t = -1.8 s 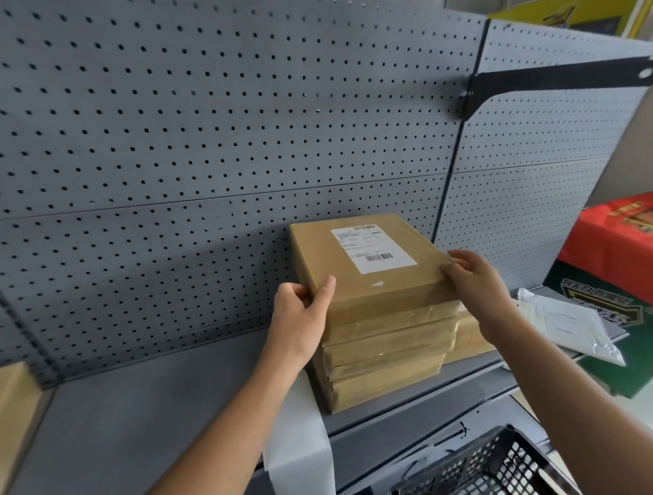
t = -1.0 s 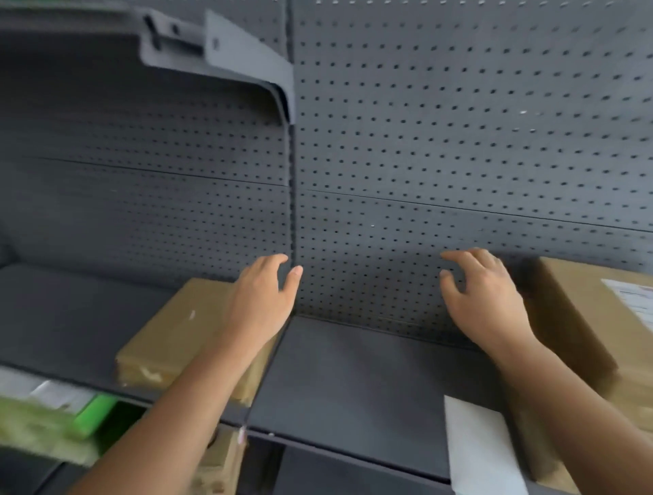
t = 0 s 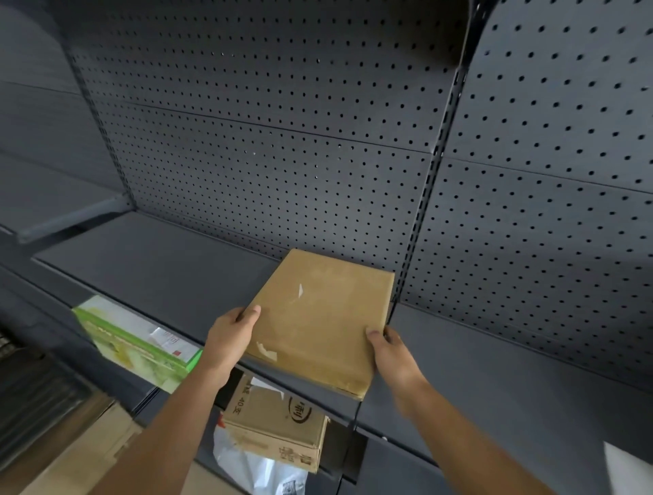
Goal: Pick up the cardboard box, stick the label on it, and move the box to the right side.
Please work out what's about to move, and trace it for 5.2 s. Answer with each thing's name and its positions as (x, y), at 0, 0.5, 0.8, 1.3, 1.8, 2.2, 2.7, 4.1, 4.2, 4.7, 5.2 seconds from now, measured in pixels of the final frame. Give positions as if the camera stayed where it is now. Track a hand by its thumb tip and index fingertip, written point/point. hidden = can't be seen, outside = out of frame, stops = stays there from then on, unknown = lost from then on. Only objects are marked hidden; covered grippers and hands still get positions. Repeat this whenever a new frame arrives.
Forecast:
cardboard box with torn tape mark: (321, 319) (467, 343) (570, 392) (575, 408) stops
white backing paper strip: (630, 472) (630, 472) (630, 472) (630, 472) (630, 472) outside outside outside outside outside outside
left hand: (255, 304)/(256, 311) (387, 323)/(370, 341) (461, 352)/(438, 372) (458, 362)/(440, 385) (549, 400)/(534, 371) outside outside outside outside outside outside
right hand: (371, 326)/(377, 325) (533, 354)/(524, 344) (629, 407)/(620, 396) outside/(633, 424) outside/(643, 461) outside outside outside outside outside outside

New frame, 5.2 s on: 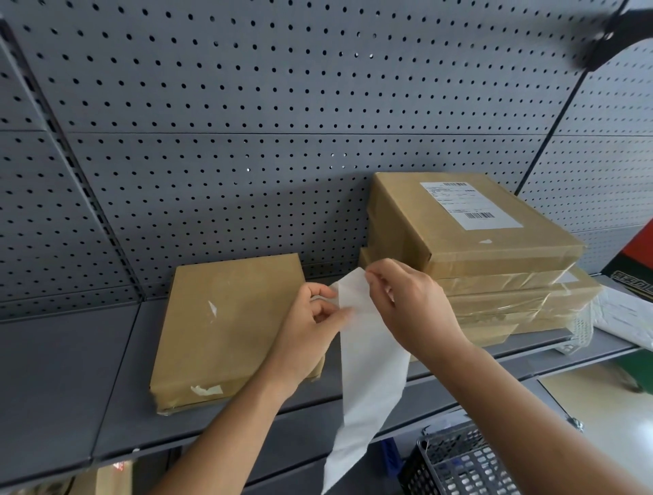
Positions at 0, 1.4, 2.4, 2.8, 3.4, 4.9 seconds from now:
white shipping label: (357, 286) (396, 193) (304, 299) (244, 303) (228, 308) (240, 312)
white backing paper strip: (367, 380) (353, 367) hidden hidden hidden hidden
left hand: (352, 308)/(338, 298) (350, 323)/(340, 329) (290, 269)/(304, 281) (224, 274)/(226, 276) (201, 286)/(209, 274) (221, 287)/(215, 268)
right hand: (373, 274)/(374, 281) (451, 139)/(442, 145) (314, 287)/(308, 285) (267, 298)/(268, 278) (257, 270)/(251, 284) (261, 286)/(262, 273)

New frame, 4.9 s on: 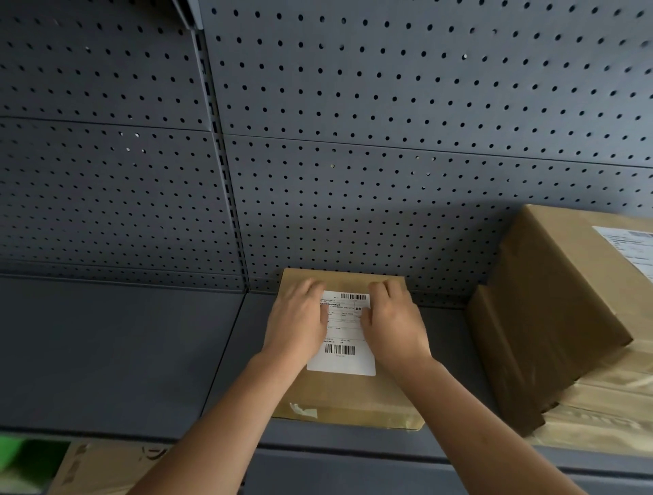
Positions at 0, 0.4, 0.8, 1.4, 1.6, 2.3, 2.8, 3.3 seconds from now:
cardboard box with torn tape mark: (347, 347) (347, 347) (347, 347) (347, 347) (347, 347) (343, 354) (425, 263) outside
left hand: (327, 302)/(323, 279) (328, 311)/(325, 284) (325, 321)/(326, 290) (320, 348)/(320, 312) (341, 388)/(340, 338) (274, 379)/(264, 372) (323, 274)/(315, 290) outside/(619, 238)
right hand: (367, 310)/(368, 294) (348, 316)/(350, 293) (351, 326)/(352, 302) (367, 351)/(370, 319) (338, 387)/(338, 343) (414, 390)/(409, 378) (576, 293)/(557, 273) outside

